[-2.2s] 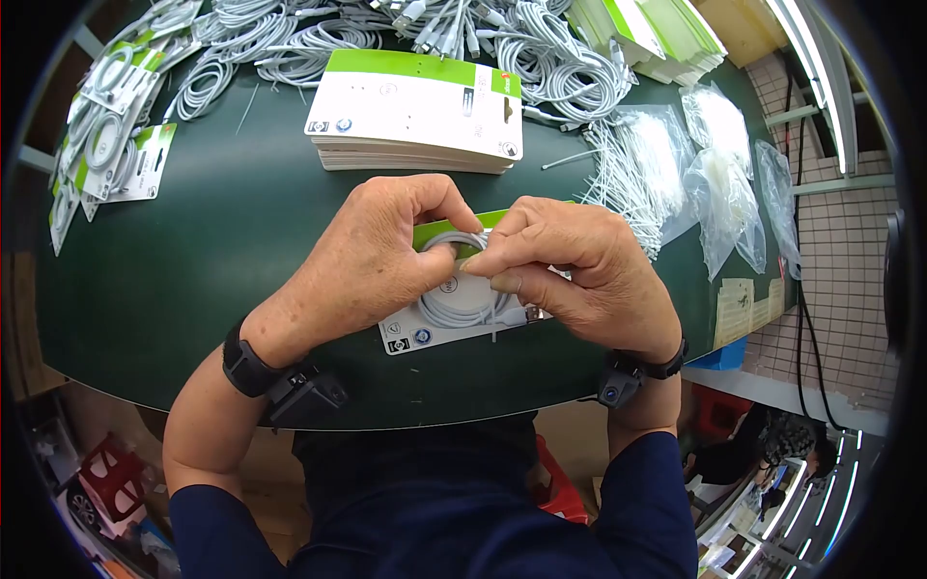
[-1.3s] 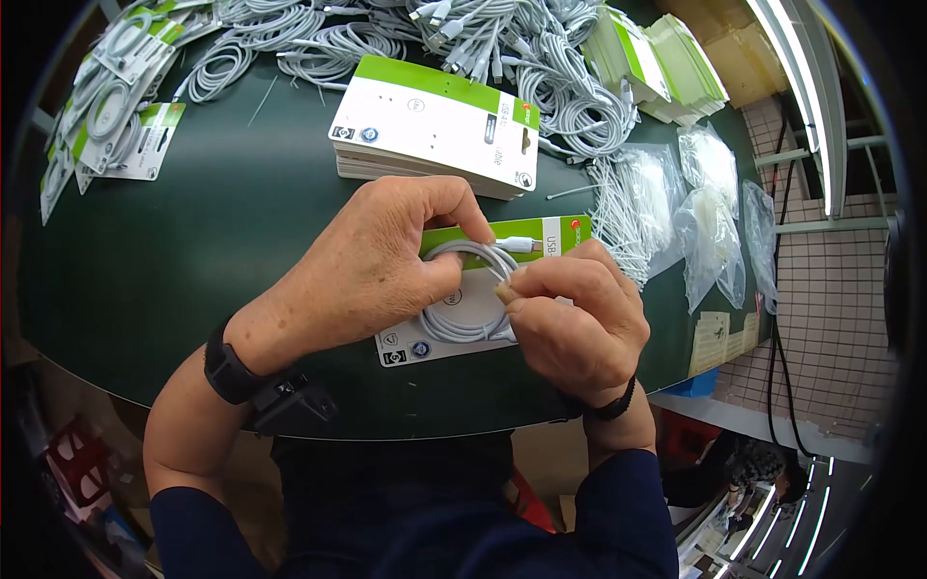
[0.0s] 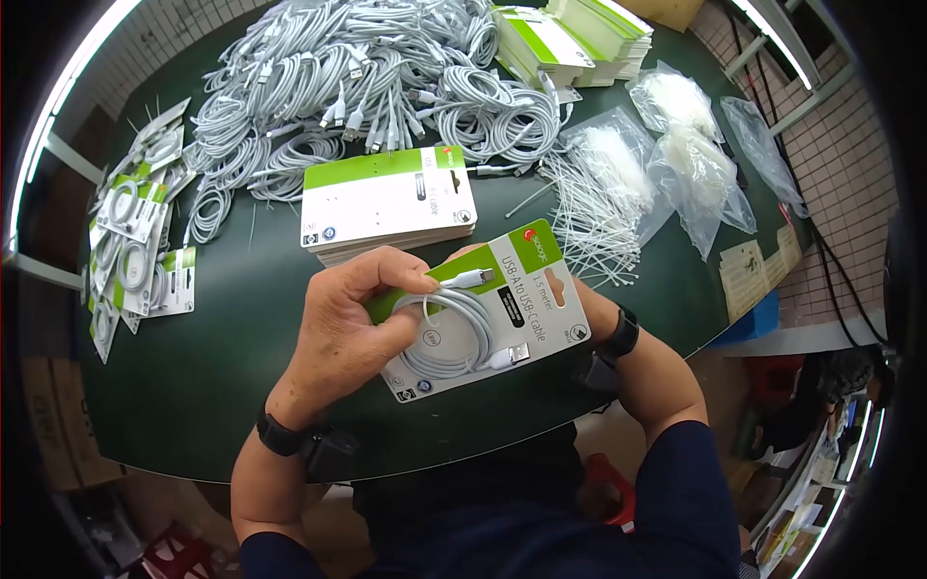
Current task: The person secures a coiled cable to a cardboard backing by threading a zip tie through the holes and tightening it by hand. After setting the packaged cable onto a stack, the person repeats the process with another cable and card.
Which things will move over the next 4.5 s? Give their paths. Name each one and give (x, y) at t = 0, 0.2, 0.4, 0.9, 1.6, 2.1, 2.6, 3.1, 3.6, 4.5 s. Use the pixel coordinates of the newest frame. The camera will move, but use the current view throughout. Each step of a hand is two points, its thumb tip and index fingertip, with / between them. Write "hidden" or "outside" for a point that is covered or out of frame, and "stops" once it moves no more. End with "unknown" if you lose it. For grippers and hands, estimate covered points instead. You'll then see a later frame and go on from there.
green and white backing card: (478, 311) (476, 307) (475, 312) (478, 329) (470, 336) (454, 318) (421, 276) (410, 273) (413, 267) (417, 247)
coiled white USB cable: (445, 333) (441, 330) (442, 333) (447, 341) (445, 342) (444, 320) (426, 284) (415, 276) (414, 260) (421, 241)
white zip tie: (426, 305) (421, 301) (426, 304) (458, 269) (457, 283) (429, 268) hidden hidden hidden hidden
left hand: (410, 313)/(428, 290) (406, 308)/(423, 285) (406, 314)/(425, 290) (422, 328)/(460, 289) (433, 337)/(448, 307) (419, 312)/(440, 279) (407, 274)/(369, 219) (399, 261)/(382, 240) (395, 253)/(384, 217) (445, 291)/(450, 269)
right hand: (482, 325)/(448, 274) (487, 342)/(452, 274) (484, 324)/(453, 274) (466, 272)/(470, 265) (480, 262)/(475, 264) (451, 299)/(424, 256) (454, 281)/(443, 207) (446, 278)/(432, 228) (445, 269)/(443, 216) (452, 250)/(456, 208)

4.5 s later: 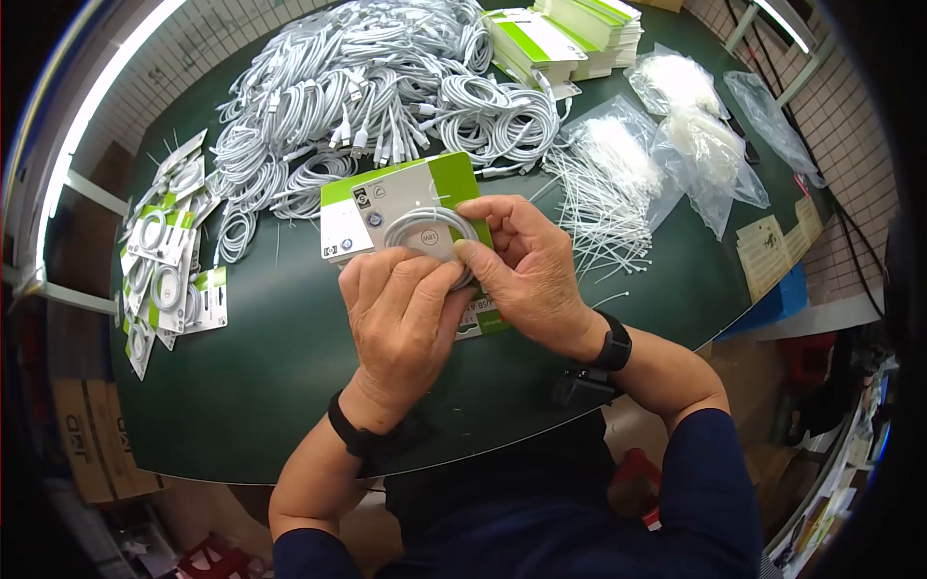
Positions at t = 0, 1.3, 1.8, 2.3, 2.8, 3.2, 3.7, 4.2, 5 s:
green and white backing card: (427, 249) (416, 263) (415, 263) (410, 266) (381, 234) (364, 228) (376, 233) (386, 239) (389, 243)
coiled white USB cable: (430, 243) (426, 270) (421, 265) (428, 285) hidden hidden hidden hidden hidden
white zip tie: hidden hidden (521, 189) (517, 163) (489, 193) (488, 231) (530, 258) (502, 304) (499, 291)
left hand: (458, 288)/(458, 266) (394, 252)/(406, 238) (387, 248)/(395, 232) (378, 283)/(400, 267) (397, 270)/(377, 237) (394, 262)/(376, 241) (400, 270)/(378, 268) (412, 282)/(393, 280) (418, 285)/(402, 281)
right hand: (460, 249)/(460, 210) (474, 245)/(471, 217) (542, 194)/(544, 187) (537, 167)/(534, 167) (497, 206)/(491, 208) (491, 221)/(485, 213) (492, 253)/(490, 245) (465, 299)/(467, 290) (466, 289)/(465, 278)

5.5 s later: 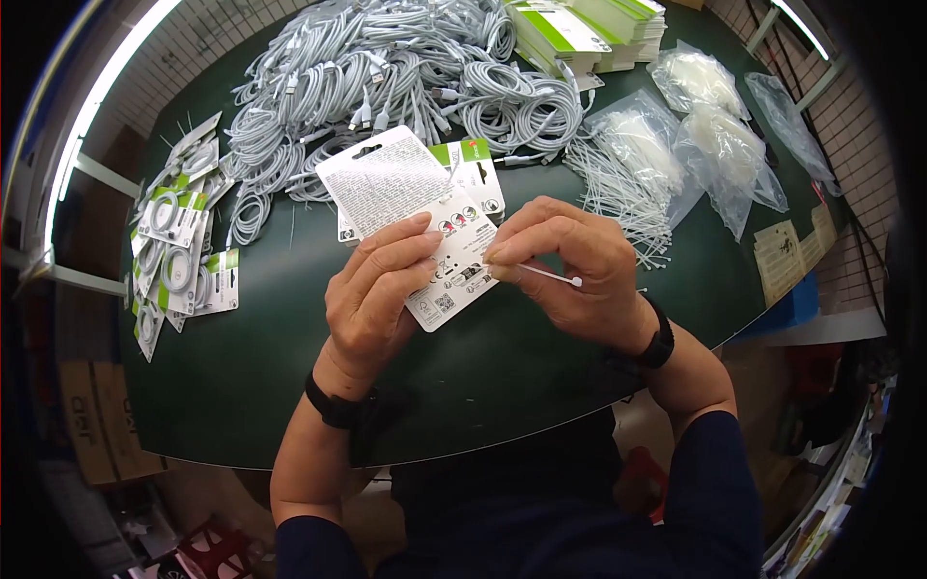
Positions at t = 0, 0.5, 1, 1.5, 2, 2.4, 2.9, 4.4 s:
green and white backing card: (410, 226) (417, 229) (470, 325) (481, 299) (458, 294) (457, 286) (451, 266) (470, 284)
coiled white USB cable: hidden hidden hidden (489, 322) (457, 304) (459, 293) (458, 274) (472, 287)
white zip tie: (453, 174) (461, 178) (483, 247) hidden hidden hidden hidden hidden
white zip tie: (536, 271) (522, 280) (543, 317) (477, 216) (474, 257) (472, 287) (467, 297) (482, 231)
left hand: (443, 269)/(425, 268) (449, 274)/(432, 271) (480, 343)/(480, 340) (438, 280)/(439, 268) (420, 247)/(429, 239) (445, 264)/(441, 235) (434, 257)/(425, 223) (455, 263)/(450, 235)
right hand: (494, 274)/(498, 259) (491, 274)/(492, 260) (523, 343)/(516, 335) (507, 258)/(488, 236) (484, 296)/(448, 291) (478, 273)/(462, 268) (470, 314)/(474, 314) (482, 254)/(476, 240)

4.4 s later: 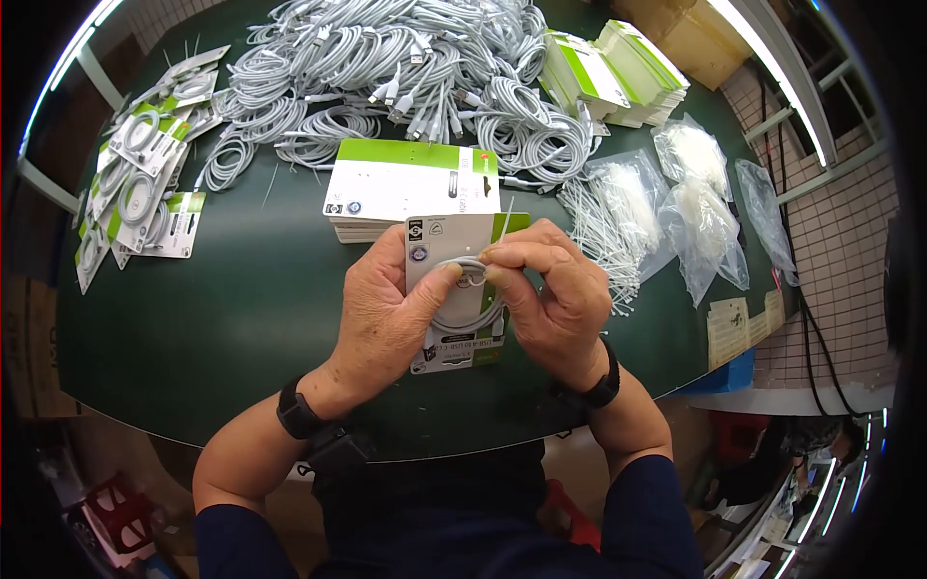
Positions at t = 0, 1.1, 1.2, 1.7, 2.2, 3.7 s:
green and white backing card: (462, 292) (460, 290) (459, 290) (463, 294) (482, 305) (465, 326)
coiled white USB cable: (463, 295) (459, 295) (458, 296) (466, 305) (482, 317) (462, 340)
white zip tie: (497, 243) (470, 282) (469, 282) (476, 285) (495, 303) (488, 324)
left hand: (453, 268)/(452, 238) (455, 270)/(452, 233) (455, 269)/(452, 233) (459, 279)/(454, 243) (474, 296)/(474, 254) (478, 313)/(457, 283)
right hand: (487, 266)/(492, 250) (484, 293)/(478, 294) (484, 291)/(478, 293) (493, 278)/(482, 264) (564, 206)/(564, 189) (513, 215)/(529, 214)

